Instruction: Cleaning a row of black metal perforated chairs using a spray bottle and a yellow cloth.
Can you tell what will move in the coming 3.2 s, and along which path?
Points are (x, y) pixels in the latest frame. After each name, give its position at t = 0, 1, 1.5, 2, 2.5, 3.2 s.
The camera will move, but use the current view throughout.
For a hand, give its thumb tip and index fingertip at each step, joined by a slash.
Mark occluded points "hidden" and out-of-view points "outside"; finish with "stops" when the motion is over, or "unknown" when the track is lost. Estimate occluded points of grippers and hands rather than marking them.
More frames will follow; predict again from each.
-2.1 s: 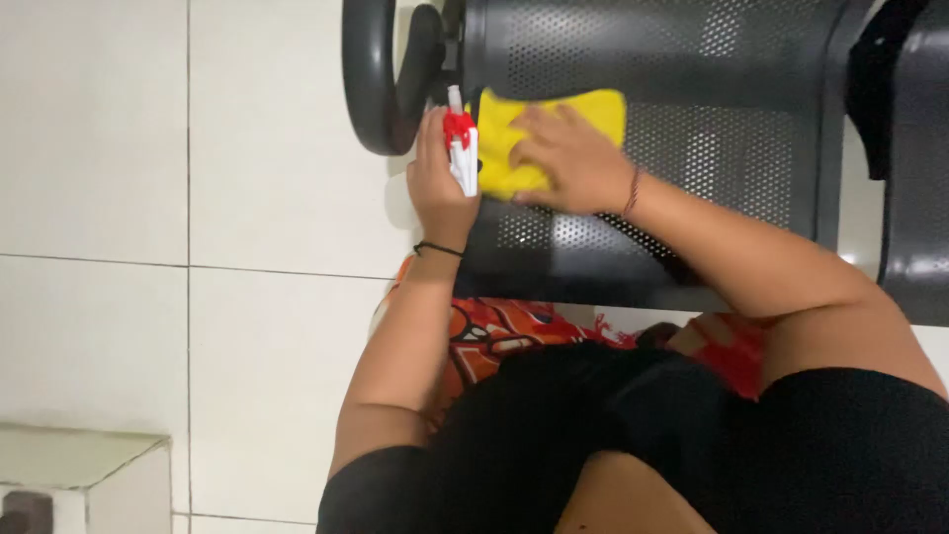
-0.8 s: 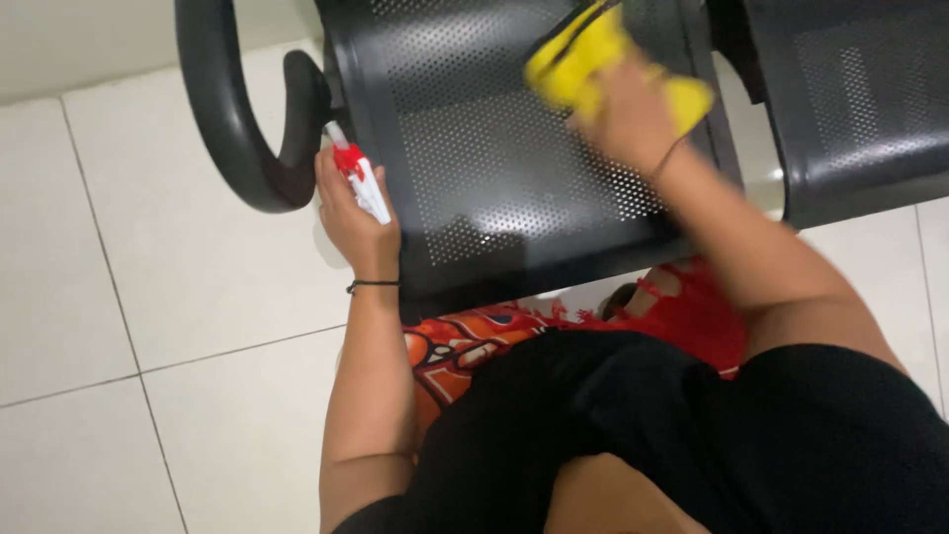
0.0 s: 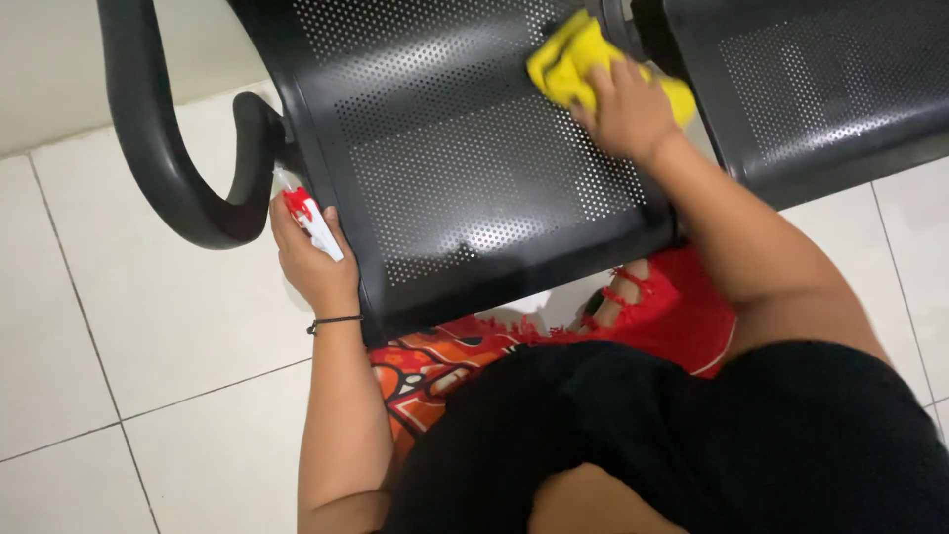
yellow cloth with black trim: (605, 77) hidden hidden (338, 94) (438, 233) (500, 166)
spray bottle with red and white trigger: (308, 237) (328, 255) (337, 269) (343, 296) (367, 335) (390, 330)
left hand: (331, 207)/(279, 191) (336, 238)/(294, 211) (355, 250)/(310, 230) (363, 275)/(327, 252) (388, 311)/(347, 287) (410, 307)/(376, 284)

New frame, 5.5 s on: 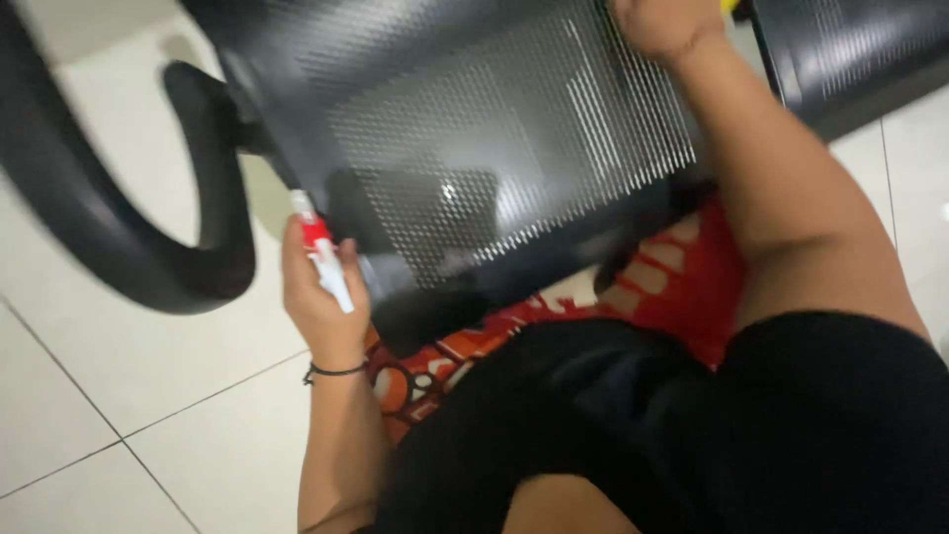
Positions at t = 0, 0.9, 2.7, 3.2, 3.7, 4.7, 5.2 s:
yellow cloth with black trim: hidden (442, 110) hidden outside (490, 203) outside outside
spray bottle with red and white trigger: (322, 270) (303, 275) (240, 281) (256, 291) (264, 292) (282, 262) (269, 275)
left hand: (346, 245)/(298, 219) (322, 245)/(275, 222) (262, 256)/(215, 234) (274, 261)/(225, 238) (288, 265)/(239, 245) (293, 242)/(261, 214) (288, 255)/(247, 225)

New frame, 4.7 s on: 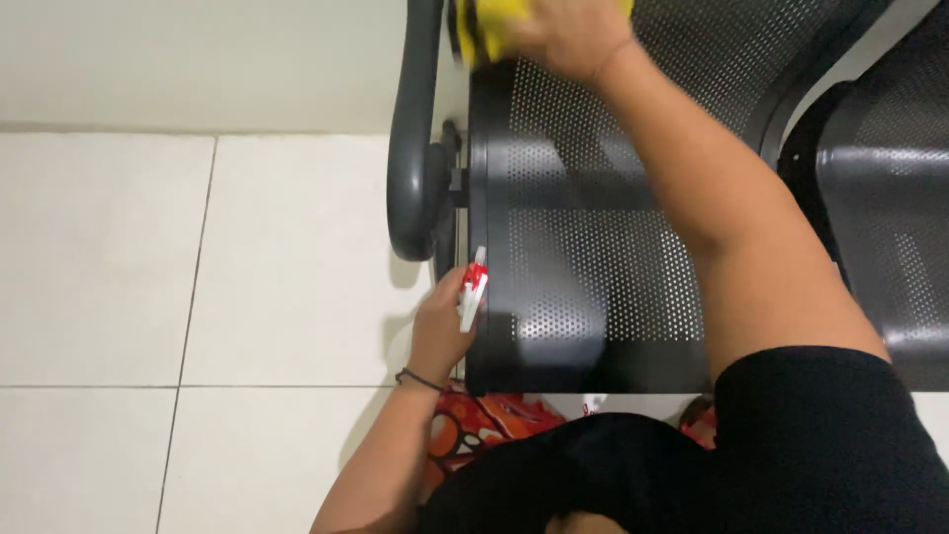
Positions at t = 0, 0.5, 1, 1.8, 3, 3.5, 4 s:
yellow cloth with black trim: (519, 21) (622, 48) (714, 72) (548, 213) (740, 286) (691, 233) (712, 301)
spray bottle with red and white trigger: (463, 306) (445, 311) (435, 328) (431, 334) (447, 342) (422, 362) (388, 341)
left hand: (477, 296)/(473, 268) (465, 304)/(455, 271) (458, 319)/(444, 285) (453, 328)/(441, 293) (487, 330)/(478, 289) (465, 337)/(459, 300) (441, 308)/(421, 286)

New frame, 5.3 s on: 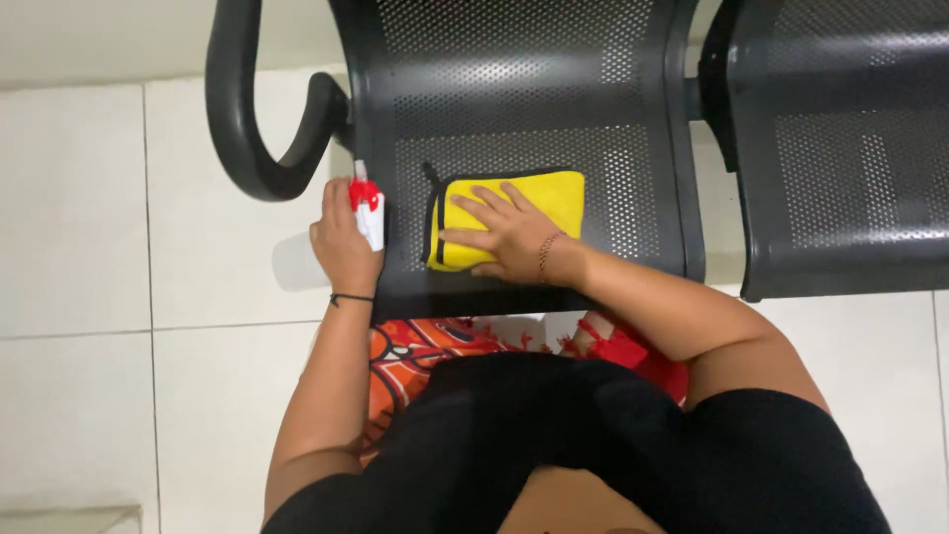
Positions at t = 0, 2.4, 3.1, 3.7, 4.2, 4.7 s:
yellow cloth with black trim: (504, 220) hidden (480, 143) (616, 109) (638, 129) (626, 132)
spray bottle with red and white trigger: (332, 240) (329, 214) (335, 202) (326, 199) (329, 189) (326, 189)
left hand: (372, 203)/(346, 179) (389, 185)/(356, 150) (381, 173)/(351, 138) (367, 169)/(338, 143) (359, 163)/(335, 138) (355, 162)/(332, 137)

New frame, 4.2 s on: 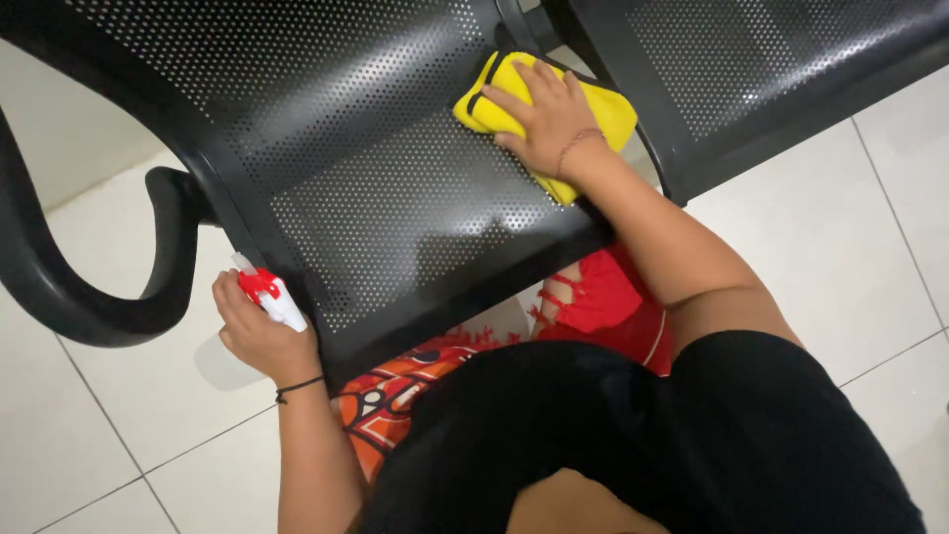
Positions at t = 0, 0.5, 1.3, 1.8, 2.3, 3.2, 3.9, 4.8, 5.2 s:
yellow cloth with black trim: (546, 119) (533, 128) (479, 174) (441, 244) (485, 211) (606, 4) (641, 36) (773, 34) (838, 46)
spray bottle with red and white trigger: (252, 326) (249, 326) (244, 334) (246, 329) (241, 330) (215, 354) (222, 346) (247, 328) (256, 318)
left hand: (271, 283)/(233, 272) (267, 283)/(230, 271) (273, 284)/(230, 272) (274, 282)/(233, 267) (261, 285)/(217, 273) (259, 289)/(216, 288) (261, 292)/(218, 287) (267, 281)/(230, 276) (271, 278)/(235, 268)
right hand: (488, 167)/(470, 114) (478, 175)/(462, 121) (450, 223)/(416, 173) (421, 290)/(376, 254) (466, 234)/(419, 214) (546, 15)/outside (597, 34)/outside (739, 8)/outside (813, 12)/outside

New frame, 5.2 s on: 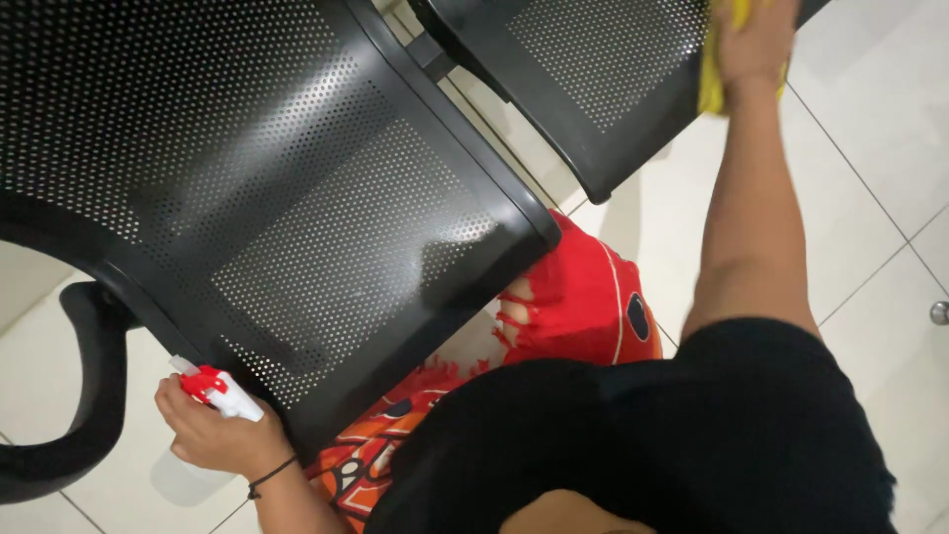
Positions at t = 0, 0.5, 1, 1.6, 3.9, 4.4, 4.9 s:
yellow cloth with black trim: (735, 44) (713, 55) (636, 123) (480, 251) (362, 232) hidden hidden
spray bottle with red and white trigger: (208, 427) (205, 433) (204, 451) (207, 469) (211, 485) (211, 513) (223, 510)
left hand: (216, 381)/(174, 381) (219, 390)/(180, 390) (213, 404)/(174, 404) (224, 418)/(175, 417) (229, 449)/(180, 441) (228, 466)/(207, 450) (242, 460)/(231, 453)
right hand: (707, 16)/outside (677, 46)/(713, 5) (605, 123)/(616, 78) (450, 289)/(415, 253) (308, 272)/(311, 232) unknown

